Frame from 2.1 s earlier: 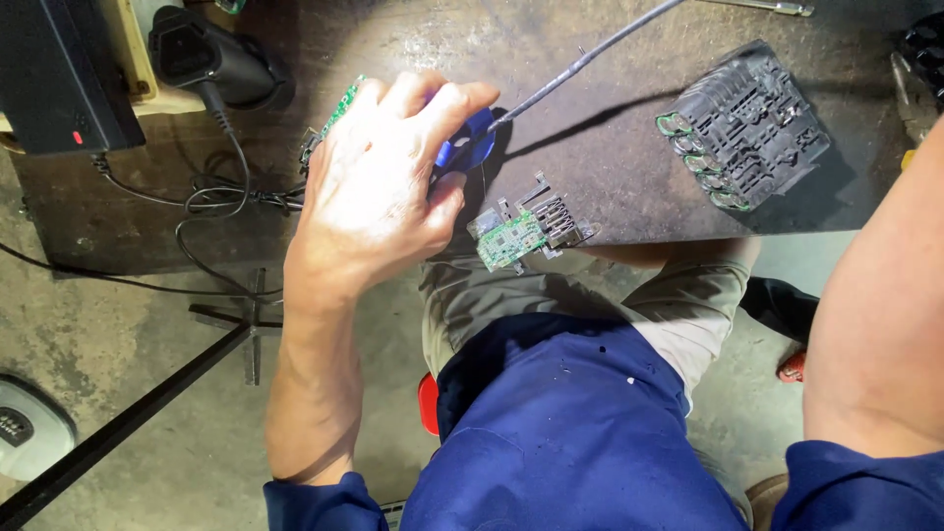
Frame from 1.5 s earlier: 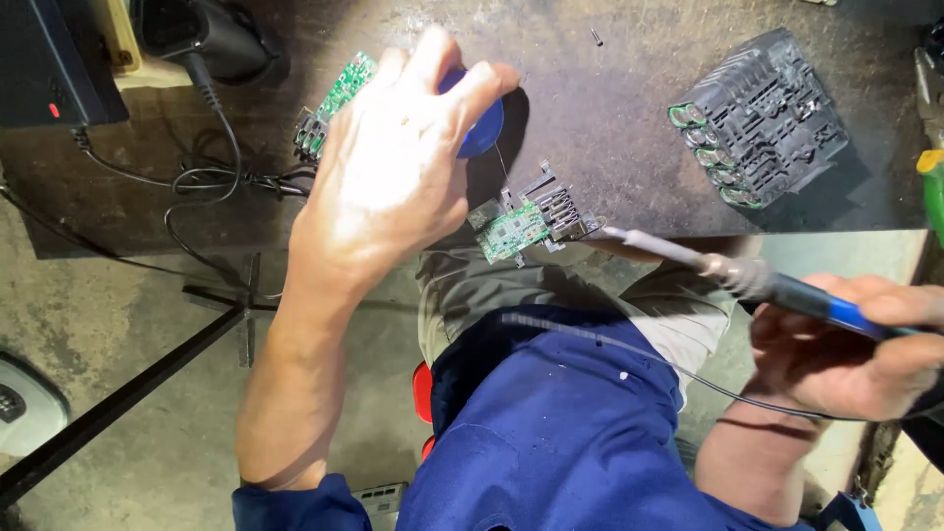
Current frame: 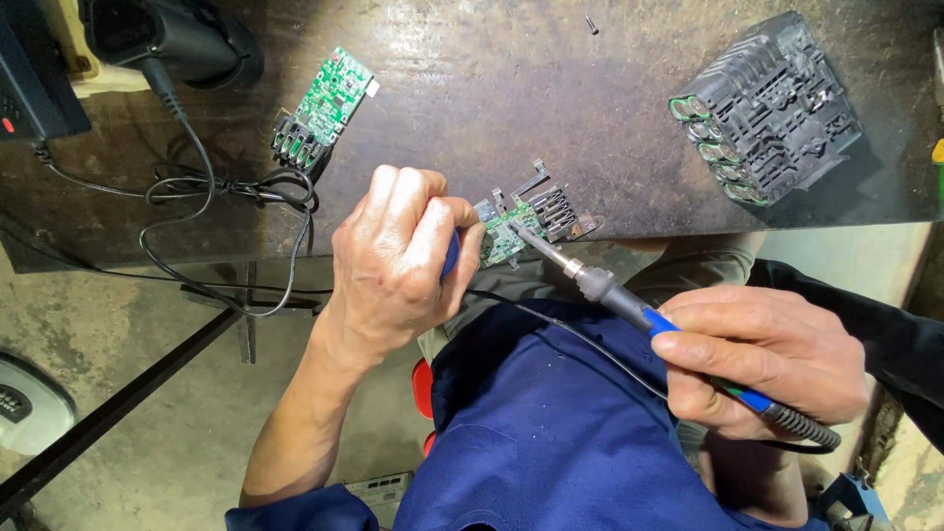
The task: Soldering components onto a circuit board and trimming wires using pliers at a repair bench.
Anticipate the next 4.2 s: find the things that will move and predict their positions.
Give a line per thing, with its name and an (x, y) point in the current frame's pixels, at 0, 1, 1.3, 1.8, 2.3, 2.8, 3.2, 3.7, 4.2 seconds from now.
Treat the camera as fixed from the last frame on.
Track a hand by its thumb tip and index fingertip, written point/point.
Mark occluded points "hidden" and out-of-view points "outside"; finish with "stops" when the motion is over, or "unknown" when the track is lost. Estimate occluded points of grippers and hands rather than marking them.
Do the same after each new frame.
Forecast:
right hand: (655, 371)/(664, 340) (653, 354)/(652, 336) (658, 368)/(654, 337) (658, 378)/(653, 336) (658, 370)/(653, 335) (658, 378)/(650, 337) (659, 370)/(651, 333) (660, 370)/(650, 332) (659, 344)/(646, 333)

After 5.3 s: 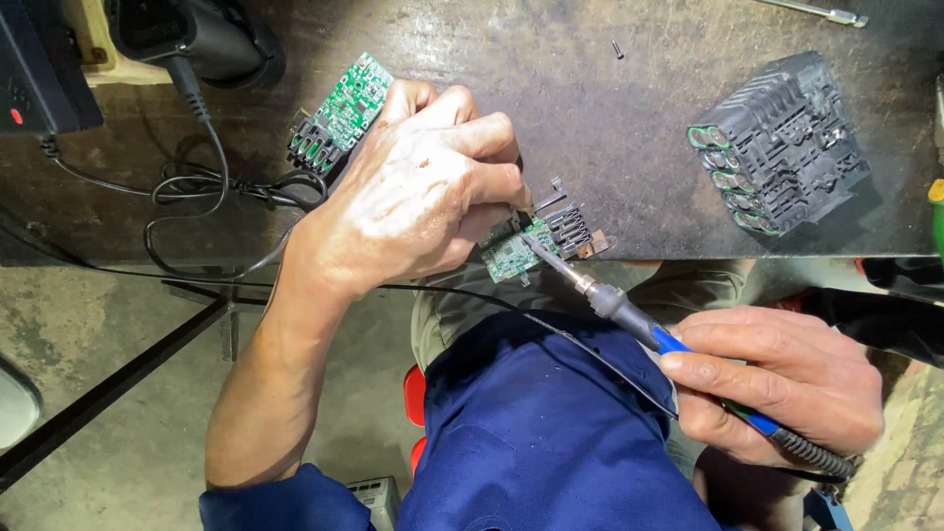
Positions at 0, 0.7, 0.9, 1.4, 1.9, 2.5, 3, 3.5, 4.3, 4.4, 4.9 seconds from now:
blue solder wire spool: hidden hidden hidden hidden hidden hidden (428, 235) (472, 375) (482, 387) (444, 356) (460, 290)
soldering iron: (645, 327) (645, 328) (662, 339) (646, 329) (642, 332) (682, 341) (689, 341) (670, 344) (624, 330) (653, 327) (685, 310)
left hand: (489, 206)/(506, 207) (495, 207)/(513, 213) (499, 206)/(513, 213) (497, 205)/(513, 214) (501, 205)/(512, 213) (504, 207)/(509, 182) (457, 237)/(446, 183) (508, 332)/(513, 338) (529, 347)/(533, 352) (490, 309)/(492, 312) (487, 248)/(488, 261)
right hand: (673, 395)/(671, 359) (678, 400)/(676, 359) (693, 411)/(695, 368) (678, 400)/(678, 359) (678, 419)/(672, 363) (720, 422)/(717, 378) (730, 430)/(722, 382) (684, 434)/(703, 405) (640, 413)/(654, 387) (682, 409)/(688, 371) (743, 311)/(728, 296)

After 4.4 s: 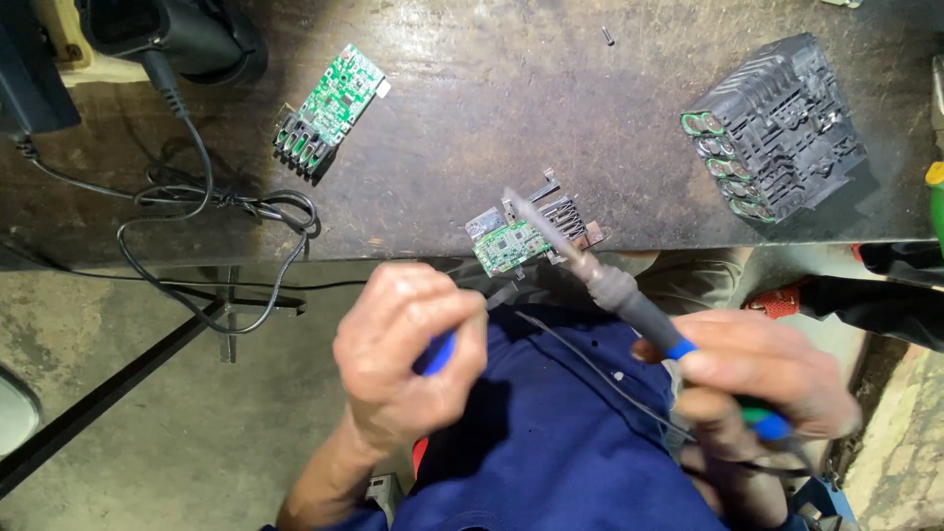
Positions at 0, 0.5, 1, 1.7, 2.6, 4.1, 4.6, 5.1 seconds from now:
blue solder wire spool: (435, 353) (452, 287) (456, 285) (458, 283) (456, 280) hidden hidden hidden
soldering iron: (647, 320) (679, 302) (656, 317) (642, 320) (639, 320) stops
left hand: (482, 304)/(483, 308) (478, 243)/(479, 256) (482, 238)/(483, 251) (481, 237)/(480, 251) (478, 235)/(476, 251) (478, 190)/(508, 183) (480, 203)/(510, 200) (484, 202)/(500, 205)
right hand: (677, 402)/(683, 364) (738, 302)/(722, 288) (674, 352)/(699, 328) (652, 374)/(678, 335) stops

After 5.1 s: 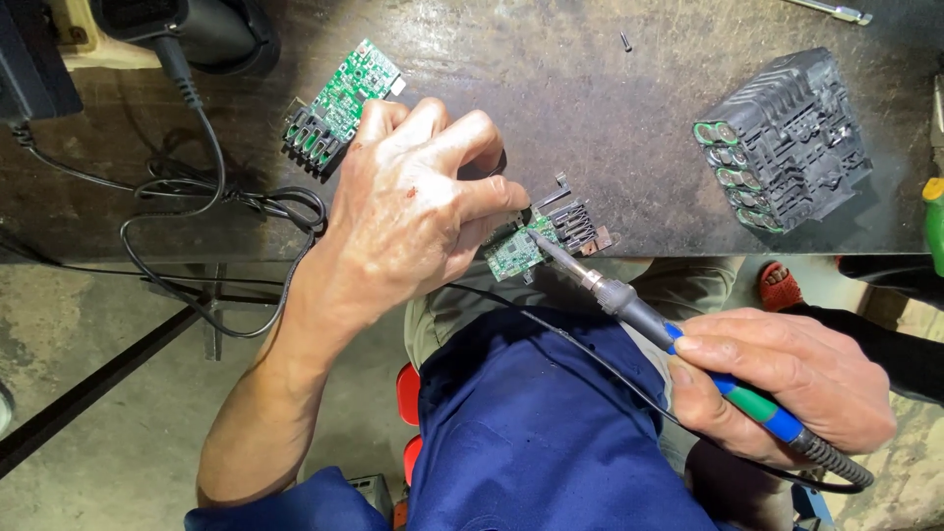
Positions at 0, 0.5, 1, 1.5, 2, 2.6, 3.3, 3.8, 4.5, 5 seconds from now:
soldering iron: (649, 323) (647, 326) (647, 325) (649, 325) (653, 327) (635, 237) (786, 377) (685, 349) (660, 346) (670, 336)
green circuit board with metal tabs: (540, 240) (540, 240) (540, 240) (540, 240) (540, 240) (537, 237) (533, 234) (522, 234) (530, 234) (530, 235)
left hand: (498, 201)/(516, 205) (505, 197)/(516, 205) (505, 197)/(517, 204) (506, 200)/(516, 204) (486, 200)/(515, 205) (511, 210)/(516, 202) (509, 273)/(497, 269) (498, 269)/(488, 270) (499, 267)/(485, 260) (497, 266)/(485, 261)
right hand: (667, 377)/(688, 341) (663, 376)/(685, 342) (668, 385)/(684, 339) (669, 389)/(688, 342) (674, 386)/(693, 344) (603, 295)/(638, 289) (828, 450)/(819, 407) (698, 390)/(721, 359) (669, 396)/(684, 356) (679, 374)/(696, 341)

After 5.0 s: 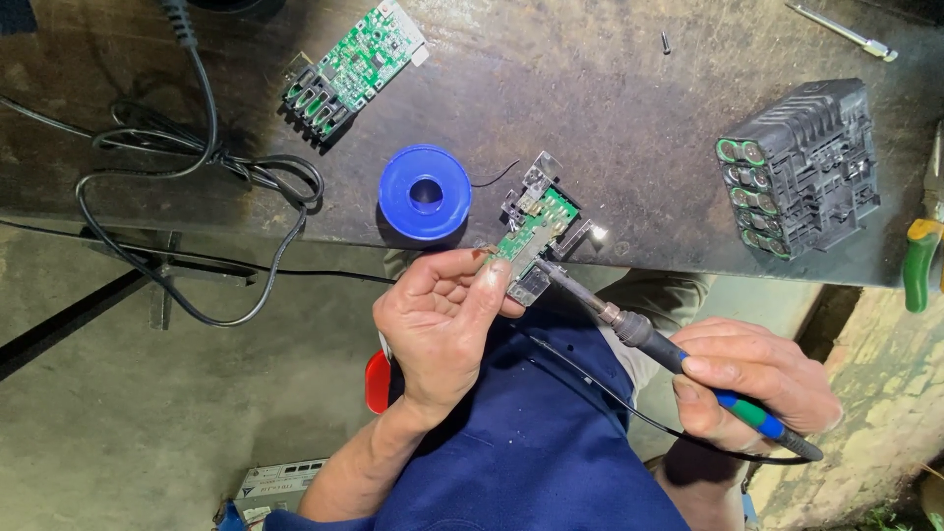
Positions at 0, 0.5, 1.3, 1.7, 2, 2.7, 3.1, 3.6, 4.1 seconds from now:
soldering iron: (668, 354) (669, 342) (637, 262) (670, 280) (644, 296) (639, 278) (633, 265) (642, 262) (761, 307)
green circuit board with metal tabs: (534, 236) (533, 234) (554, 320) (561, 296) (549, 295) (538, 286) (534, 277) (542, 279) (581, 202)
left hand: (502, 267)/(489, 260) (499, 267)/(485, 263) (511, 301)/(527, 290) (544, 335)/(532, 299) (536, 317)/(534, 319) (530, 315)/(526, 318) (516, 295)/(516, 312) (522, 300)/(522, 304) (549, 254)/(564, 258)
right hand: (675, 393)/(694, 361) (685, 395)/(695, 348) (594, 332)/(655, 310) (604, 316)/(674, 326) (584, 324)/(646, 342) (576, 302)/(626, 317) (574, 291)/(622, 303) (583, 299)/(635, 306) (722, 362)/(743, 348)

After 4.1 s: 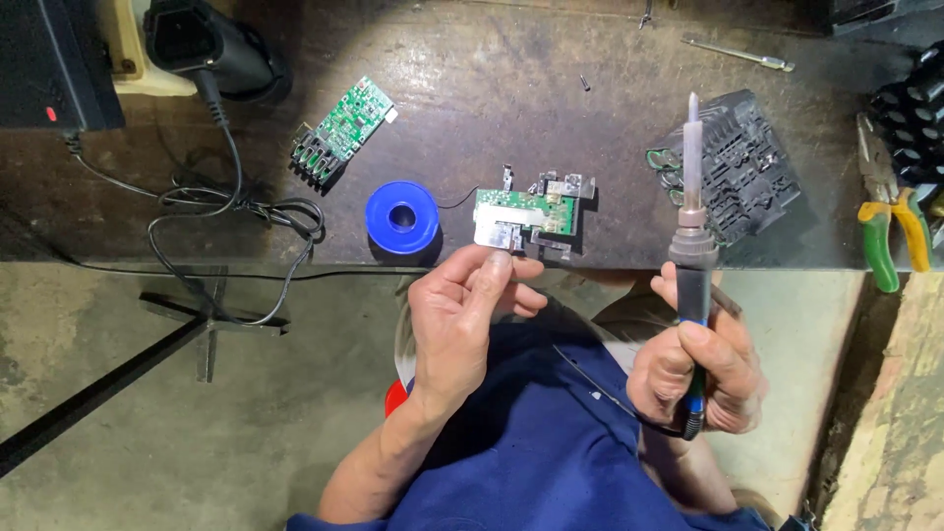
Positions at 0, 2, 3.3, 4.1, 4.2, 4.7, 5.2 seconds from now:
green circuit board with metal tabs: (528, 214) (552, 220) (505, 284) (547, 342) (545, 342) (559, 338) (543, 330)
left hand: (503, 257)/(520, 261) (370, 337)/(345, 316) (480, 315)/(449, 271) (516, 329)/(521, 316) (513, 327)/(520, 316) (542, 345)/(541, 315) (526, 333)/(527, 308)
right hand: (668, 340)/(684, 326) outside outside (690, 219)/(687, 230) (684, 223)/(681, 234) (737, 204)/(728, 218) outside

